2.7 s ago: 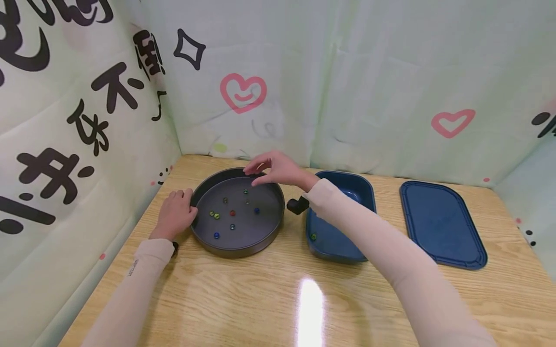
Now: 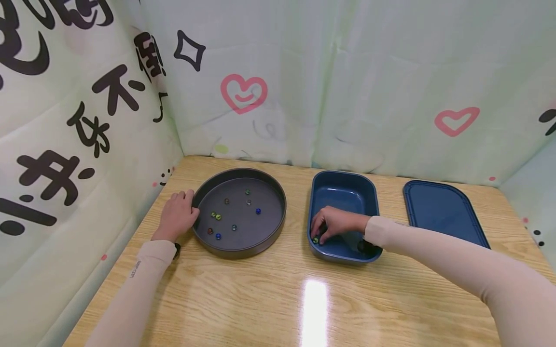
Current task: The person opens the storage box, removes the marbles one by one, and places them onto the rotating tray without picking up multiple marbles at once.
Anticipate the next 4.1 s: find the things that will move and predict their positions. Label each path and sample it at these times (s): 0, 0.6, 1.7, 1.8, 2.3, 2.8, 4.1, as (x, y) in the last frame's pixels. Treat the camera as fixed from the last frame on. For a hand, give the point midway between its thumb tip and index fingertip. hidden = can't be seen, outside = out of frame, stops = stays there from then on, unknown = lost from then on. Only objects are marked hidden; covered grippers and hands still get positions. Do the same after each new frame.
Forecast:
green glass marble: (315, 240) (317, 240) (304, 202) (297, 198) (262, 182) (238, 185) hidden
right hand: (321, 240) (321, 241) (310, 203) (303, 199) (269, 184) (245, 187) unknown

